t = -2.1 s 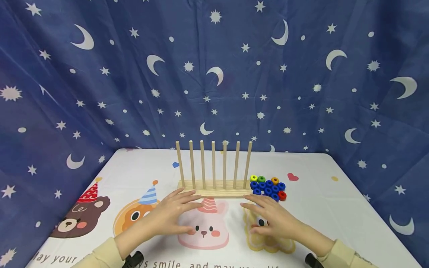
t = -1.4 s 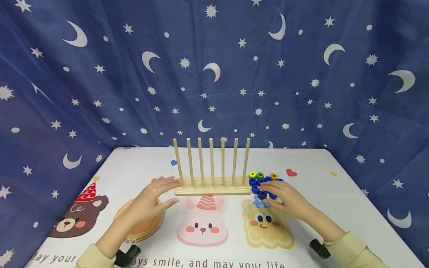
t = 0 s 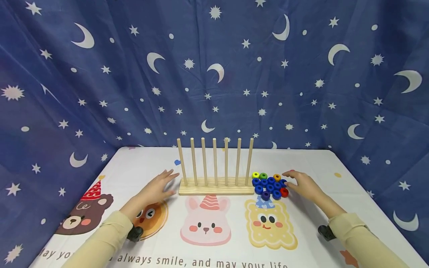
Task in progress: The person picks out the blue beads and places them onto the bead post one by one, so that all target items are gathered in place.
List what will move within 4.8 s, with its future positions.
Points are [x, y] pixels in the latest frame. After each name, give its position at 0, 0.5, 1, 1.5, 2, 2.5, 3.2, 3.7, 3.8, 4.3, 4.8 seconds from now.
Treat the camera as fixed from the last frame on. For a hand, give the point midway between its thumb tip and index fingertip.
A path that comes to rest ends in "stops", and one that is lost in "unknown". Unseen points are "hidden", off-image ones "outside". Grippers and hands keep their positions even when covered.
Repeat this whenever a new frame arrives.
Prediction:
blue ring bead: [284, 183] [284, 183] [284, 183] [284, 182] [286, 181] [286, 179] [271, 182] [256, 182] [253, 183] [244, 180] [230, 176]
left hand: [177, 183] [184, 185] stops
right hand: [283, 180] [284, 181] [283, 183] [283, 184] [285, 182] [284, 179] [270, 181] [256, 181] [253, 181] [244, 180] [231, 175]

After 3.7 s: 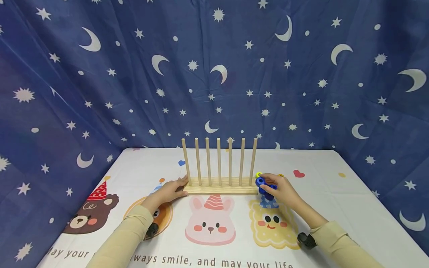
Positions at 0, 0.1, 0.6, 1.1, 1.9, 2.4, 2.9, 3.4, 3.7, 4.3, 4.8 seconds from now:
blue ring bead: [260, 182] [257, 182] [249, 179] [235, 175] [215, 165] [208, 156] [202, 145] [198, 135] [197, 132] [196, 134] [195, 137]
right hand: [260, 181] [257, 181] [248, 179] [235, 174] [215, 165] [208, 156] [202, 145] [197, 135] [195, 133] [194, 134] [194, 136]

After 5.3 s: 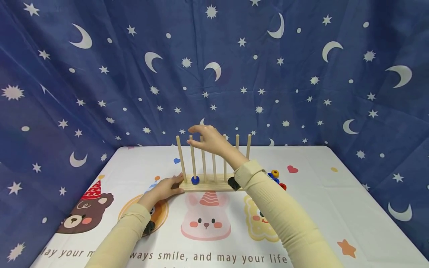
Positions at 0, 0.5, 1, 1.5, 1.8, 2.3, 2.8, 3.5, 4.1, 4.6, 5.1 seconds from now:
right hand: [187, 136] [188, 134] [194, 132] [200, 138] [210, 134] [223, 136] [244, 147] [262, 168] [268, 178] [273, 188] [273, 191]

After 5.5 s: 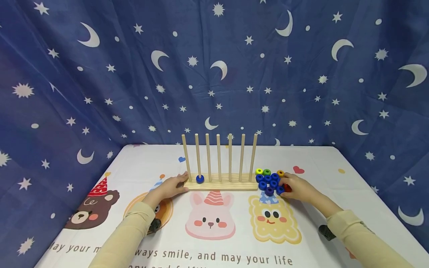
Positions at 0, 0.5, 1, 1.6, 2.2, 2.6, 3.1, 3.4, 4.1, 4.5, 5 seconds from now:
blue ring bead: [280, 190] [281, 191] [276, 193] [265, 194] [253, 193] [243, 192] [235, 191] [233, 190] [228, 183] [222, 175] [216, 165]
right hand: [279, 192] [280, 194] [275, 195] [264, 195] [252, 195] [243, 193] [235, 191] [233, 190] [228, 185] [222, 176] [216, 166]

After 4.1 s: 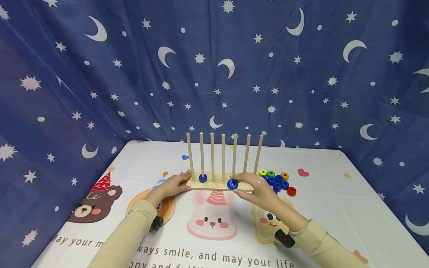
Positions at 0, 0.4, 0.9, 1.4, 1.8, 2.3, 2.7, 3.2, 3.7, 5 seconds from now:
blue ring bead: [233, 184] [227, 175] [221, 165] [216, 158] [213, 148] [207, 136] [205, 129] [201, 126] [202, 130] [203, 174]
right hand: [232, 185] [227, 176] [220, 166] [215, 159] [212, 149] [206, 136] [203, 130] [200, 128] [200, 130] [199, 132]

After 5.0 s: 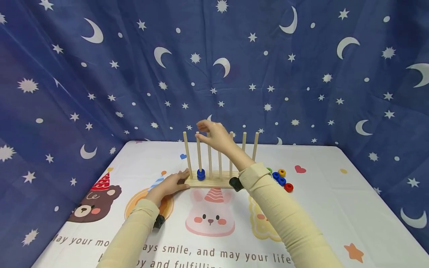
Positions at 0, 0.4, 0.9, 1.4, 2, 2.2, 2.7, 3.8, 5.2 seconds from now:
right hand: [195, 131] [195, 131] [196, 132] [199, 132] [211, 132] [219, 130] [238, 134] [270, 151] [281, 177]

